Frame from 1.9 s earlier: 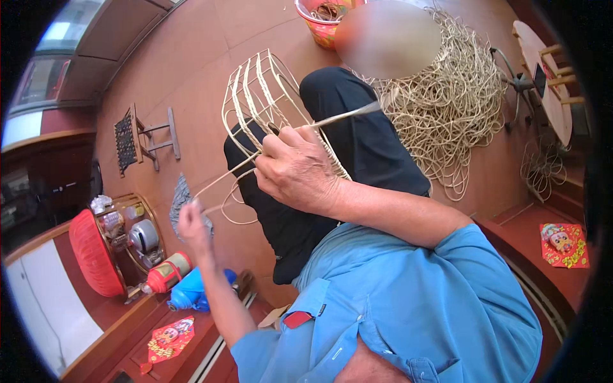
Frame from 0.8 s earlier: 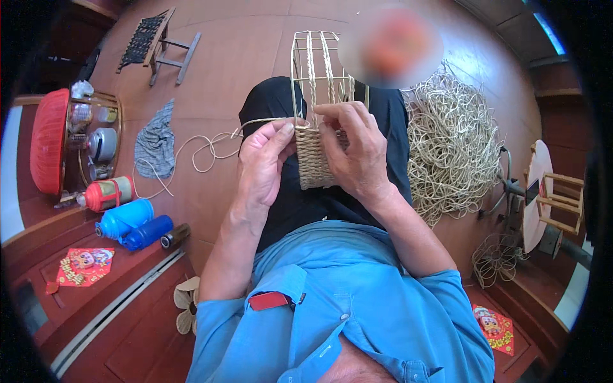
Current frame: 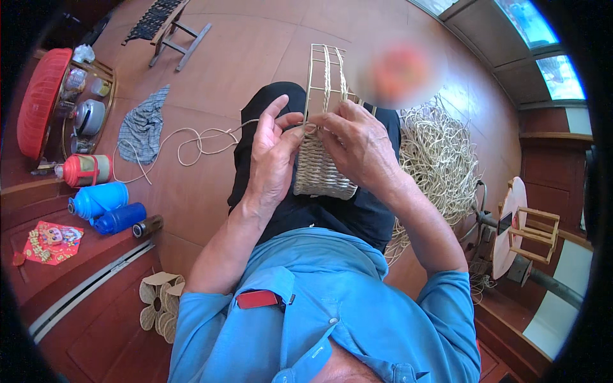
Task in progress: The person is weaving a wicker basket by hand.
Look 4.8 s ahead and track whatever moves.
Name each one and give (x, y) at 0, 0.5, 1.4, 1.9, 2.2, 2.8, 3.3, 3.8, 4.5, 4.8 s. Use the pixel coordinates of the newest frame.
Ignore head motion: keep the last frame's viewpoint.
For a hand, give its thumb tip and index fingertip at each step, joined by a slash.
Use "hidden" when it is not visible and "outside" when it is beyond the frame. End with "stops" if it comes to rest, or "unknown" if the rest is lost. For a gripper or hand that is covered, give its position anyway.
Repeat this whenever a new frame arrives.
long wicker weaving strand: (244, 124) (254, 127) (253, 198) (313, 210) (311, 210) (315, 212) (326, 215) (330, 125) (380, 65) (315, 49)
left hand: (302, 126)/(289, 100) (310, 150)/(303, 141) (104, 117)/(112, 119) (285, 140)/(285, 130) (290, 130)/(291, 126) (293, 126)/(296, 123) (293, 125)/(290, 116) (306, 137)/(307, 132) (326, 124)/(324, 122) (325, 134)/(327, 128)
right hand: (329, 131)/(318, 119) (322, 154)/(327, 148) (485, 264)/(482, 271) (456, 207)/(454, 208) (445, 178)/(442, 180) (406, 157)/(407, 153) (318, 136)/(318, 128) (344, 155)/(355, 153) (369, 127)/(373, 84) (348, 127)/(351, 72)

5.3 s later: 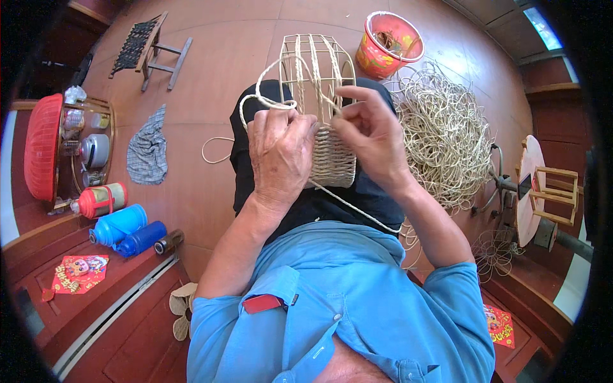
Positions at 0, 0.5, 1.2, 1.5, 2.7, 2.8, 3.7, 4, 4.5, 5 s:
partly woven wicker basket: (322, 115) (317, 110) (314, 107) (316, 106) (316, 110) (310, 109) (315, 112) stops
long wicker weaving strand: (273, 67) (330, 77) (324, 82) (331, 95) (424, 139) (394, 122) (427, 160) (428, 179) (419, 184) (385, 143)
left hand: (312, 128)/(311, 117) (329, 140)/(344, 114) (337, 135)/(341, 122) (335, 134)/(340, 120) (363, 129)/(361, 127) (359, 123)/(354, 119) (332, 113)/(325, 109) (330, 111)/(322, 110) (324, 107)/(317, 106) (320, 105)/(312, 104)
right hand: (338, 123)/(342, 89) (353, 96)/(361, 87) (354, 117)/(354, 100) (354, 113)/(354, 104) (490, 167)/(489, 168) (458, 135)/(465, 122) (528, 224)/(523, 235) (540, 259)/(535, 265) (532, 270)/(528, 270) (492, 211)/(496, 201)

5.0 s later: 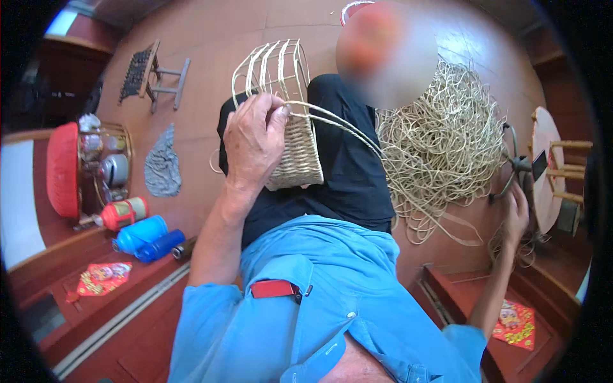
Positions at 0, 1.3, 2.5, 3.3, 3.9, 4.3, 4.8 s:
partly woven wicker basket: (283, 117) (287, 105) (287, 105) (290, 113) (284, 109) (279, 118) (284, 109)
long wicker weaving strand: (359, 134) (351, 84) (345, 88) (413, 137) (320, 115) (345, 122) (310, 77)
left hand: (285, 107)/(279, 108) (293, 109)/(293, 93) (285, 126)/(299, 96) (324, 106)/(329, 102) (259, 93)/(273, 100) (256, 107)/(273, 115) (248, 82)/(271, 96)
right hand: (514, 201)/(517, 190) (305, 115)/(313, 96) (319, 119)/(322, 94) (508, 199)/(507, 198) (410, 141)/(411, 113) (435, 146)/(430, 133) (369, 152)/(359, 126)

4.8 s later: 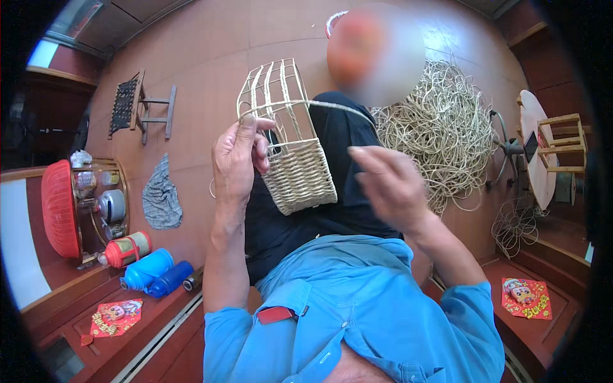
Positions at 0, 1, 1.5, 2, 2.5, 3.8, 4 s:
partly woven wicker basket: (287, 139) (285, 139) (290, 141) (290, 140) (291, 140) (278, 129) (280, 129)
long wicker weaving strand: (311, 102) (302, 99) (292, 125) (245, 100) (254, 108) (186, 180) (209, 162)
left hand: (249, 114)/(271, 125) (302, 129)/(274, 86) (279, 151)/(265, 117) (204, 95)/(212, 93) (256, 131)/(242, 107) (107, 212)/(113, 211) (145, 182)/(141, 174)
right hand: (374, 171)/(365, 148) (313, 172)/(312, 141) (314, 169)/(309, 139) (294, 187)/(282, 147) (289, 189)/(284, 149) (256, 170)/(265, 171) (255, 166)/(266, 169)

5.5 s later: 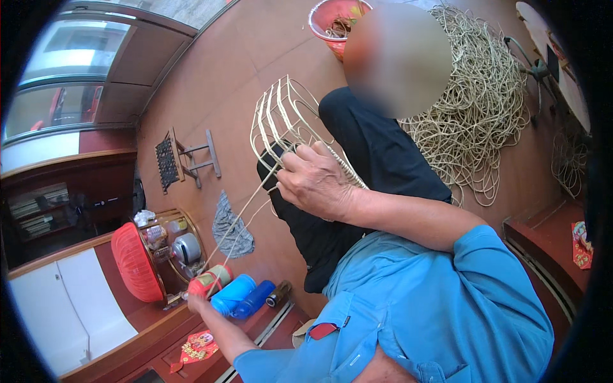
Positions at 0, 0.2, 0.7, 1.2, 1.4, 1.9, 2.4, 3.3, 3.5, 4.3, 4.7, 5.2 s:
partly woven wicker basket: (299, 144) (295, 145) (305, 153) (312, 153) (312, 150) (311, 147) (314, 153) (314, 153) (312, 155) (312, 153) (306, 149) (306, 154)
long wicker weaving strand: (238, 218) (244, 269) (260, 209) (266, 200) (264, 203) (261, 207) (288, 218) (356, 216) (357, 211) (365, 210) (365, 207) (374, 202)
left hand: (190, 283)/(194, 286) (199, 294)/(197, 298) (296, 188)/(284, 174) (298, 182)/(294, 167) (294, 177)/(287, 162) (300, 178)/(283, 171) (202, 267)/(212, 267) (289, 189)/(284, 180) (288, 177)/(288, 174) (287, 176)/(291, 167) (290, 173)/(281, 164) (288, 179)/(284, 175)
right hand: (282, 186)/(292, 184) (283, 188)/(292, 186) (288, 180)/(299, 177) (301, 169)/(290, 162) (304, 168)/(296, 163) (300, 180)/(305, 167) (483, 21)/(481, 33) (451, 91)/(454, 88) (426, 96)/(427, 91) (328, 166)/(325, 160) (301, 170)/(302, 166) (310, 183)/(317, 171)

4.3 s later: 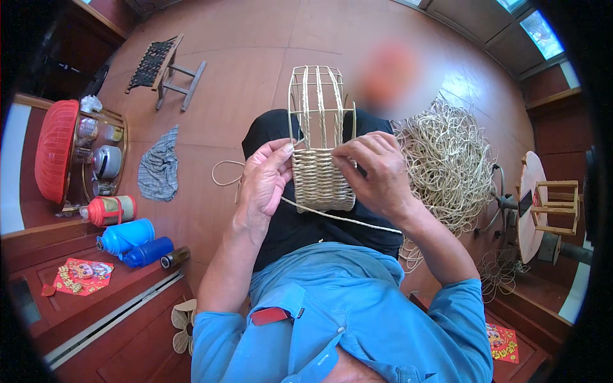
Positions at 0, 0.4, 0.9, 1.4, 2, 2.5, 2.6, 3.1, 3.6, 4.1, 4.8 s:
long wicker weaving strand: (335, 217) (338, 215) (352, 214) (328, 136) (334, 117) (284, 58) (283, 61) (333, 119) (329, 110) (331, 125) (335, 125)
left hand: (286, 145)/(292, 141) (289, 145)/(283, 132) (287, 149)/(287, 143) (305, 154)/(308, 146) (312, 140)/(310, 138) (312, 148)/(313, 142) (312, 151)/(312, 146) (322, 155)/(332, 140) (331, 158)/(344, 139) (333, 159)/(344, 150) (331, 156)/(343, 144)
right hand: (340, 160)/(342, 154) (305, 149)/(308, 146) (307, 164)/(318, 159) (362, 138)/(364, 135) (382, 80)/(389, 56) (329, 139)/(327, 92) (325, 138)/(326, 89) (359, 140)/(365, 123) (350, 126)/(358, 117) (352, 146)/(353, 129) (357, 139)/(361, 126)

